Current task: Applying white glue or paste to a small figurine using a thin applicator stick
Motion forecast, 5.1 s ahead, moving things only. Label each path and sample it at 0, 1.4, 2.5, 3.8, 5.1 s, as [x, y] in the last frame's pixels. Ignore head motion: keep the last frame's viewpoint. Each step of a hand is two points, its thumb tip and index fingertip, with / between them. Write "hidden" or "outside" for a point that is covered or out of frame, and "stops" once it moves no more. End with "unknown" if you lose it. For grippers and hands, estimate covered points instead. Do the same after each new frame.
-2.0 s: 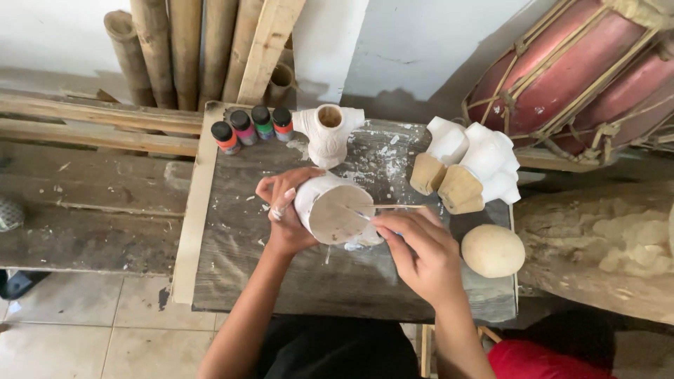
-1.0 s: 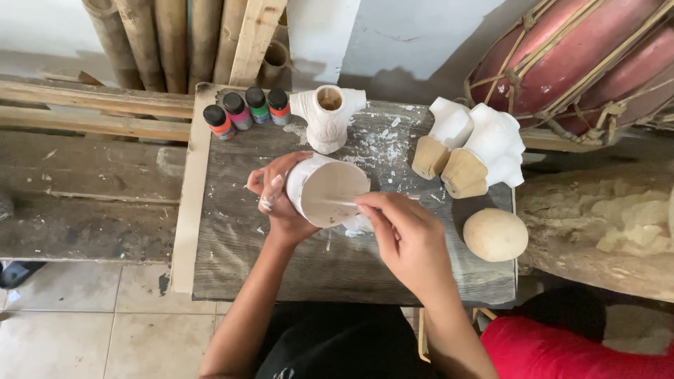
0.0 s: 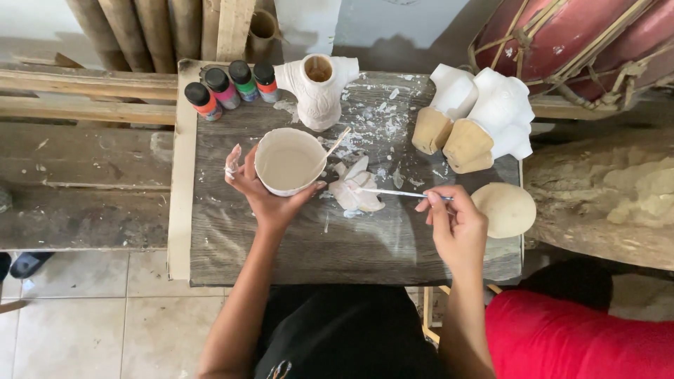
thin white applicator brush: [402, 194] [390, 204] [397, 206] [385, 186] [390, 207]
left hand: [321, 181]/[237, 150] [324, 187]/[238, 152] [337, 231]/[332, 226] [340, 214]/[332, 203] [331, 208]/[330, 205]
right hand: [435, 193]/[427, 194] [411, 205]/[396, 207] [425, 207]/[409, 210] [415, 181]/[400, 183] [409, 202]/[394, 207]

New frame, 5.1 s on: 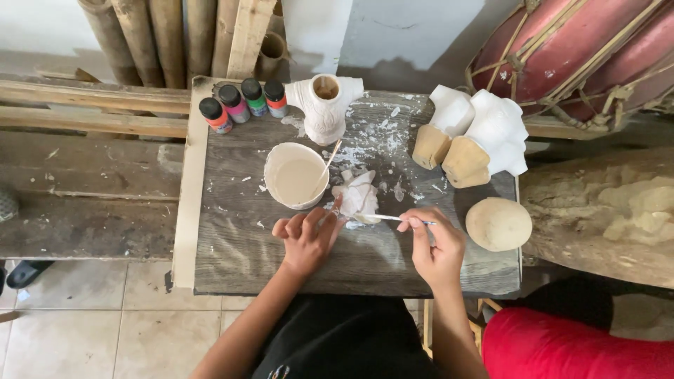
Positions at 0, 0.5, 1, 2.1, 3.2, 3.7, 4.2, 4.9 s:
thin white applicator brush: [394, 218] [377, 227] [384, 214] [380, 201] [378, 192] [402, 193] [407, 193] [400, 183]
right hand: [412, 214]/[397, 218] [394, 230]/[381, 232] [399, 215]/[385, 219] [393, 194]/[380, 200] [396, 188]/[382, 194] [424, 192]/[407, 196] [430, 192]/[415, 194] [426, 179]/[410, 183]

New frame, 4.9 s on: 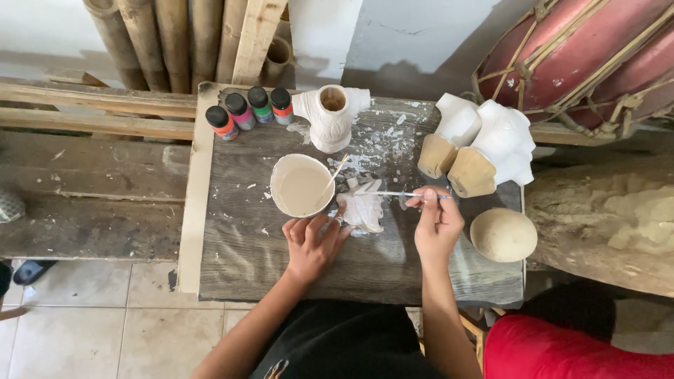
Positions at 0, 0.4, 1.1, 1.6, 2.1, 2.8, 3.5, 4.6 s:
thin white applicator brush: [406, 195] [406, 194] [415, 187] [397, 195] [302, 193] [404, 192] [413, 216] [415, 199]
right hand: [432, 191]/[416, 195] [437, 187]/[421, 192] [438, 184]/[422, 187] [431, 198]/[417, 195] [308, 194]/[306, 192] [440, 185]/[423, 187] [444, 207]/[430, 213] [444, 196]/[431, 201]

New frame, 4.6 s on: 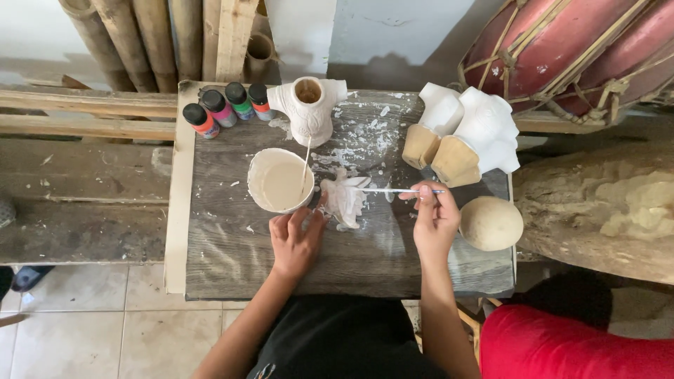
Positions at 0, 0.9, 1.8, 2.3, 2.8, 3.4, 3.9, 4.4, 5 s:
thin white applicator brush: [396, 191] [401, 198] [400, 201] [399, 200] [395, 216] [394, 219] [389, 220] [383, 225] [390, 231]
right hand: [425, 186]/[412, 191] [429, 193]/[416, 199] [427, 200]/[413, 203] [423, 198]/[410, 200] [419, 212]/[404, 216] [417, 216]/[403, 219] [413, 217]/[399, 222] [398, 218]/[386, 223] [412, 222]/[398, 229]

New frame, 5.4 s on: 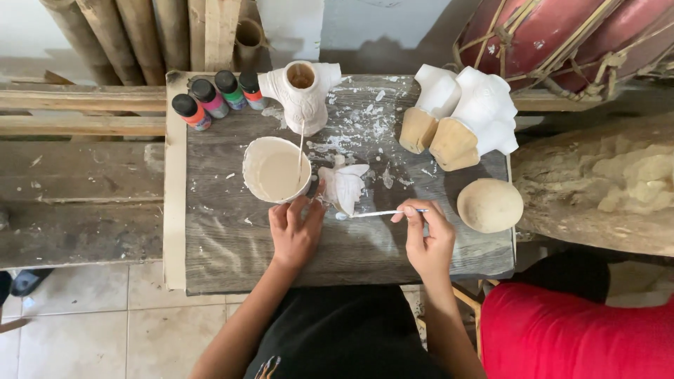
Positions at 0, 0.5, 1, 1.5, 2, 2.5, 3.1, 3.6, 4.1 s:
thin white applicator brush: [388, 213] [388, 206] [393, 199] [392, 203] [396, 199] [394, 198] [399, 195] stops
right hand: [411, 204]/[398, 211] [411, 195]/[398, 202] [414, 192]/[401, 198] [417, 191]/[403, 198] [420, 193]/[406, 198] [419, 192]/[407, 197] [419, 188]/[406, 192] [421, 185]/[408, 189] [436, 191]/[424, 194]

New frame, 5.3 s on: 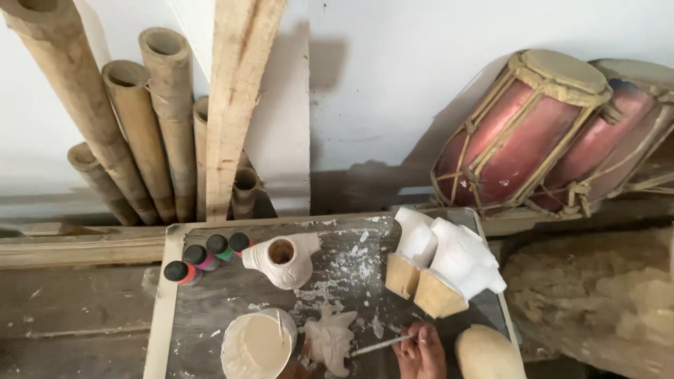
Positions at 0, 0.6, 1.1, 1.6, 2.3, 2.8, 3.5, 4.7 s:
thin white applicator brush: [383, 344] [380, 346] [397, 341] [408, 339] [398, 341] [398, 337] [398, 342] [406, 337]
right hand: [423, 331]/[412, 336] [422, 331]/[409, 334] [437, 339]/[426, 342] [443, 342]/[431, 346] [433, 339]/[425, 345] [430, 335]/[425, 338] [434, 343]/[426, 347] [442, 338]/[433, 339]

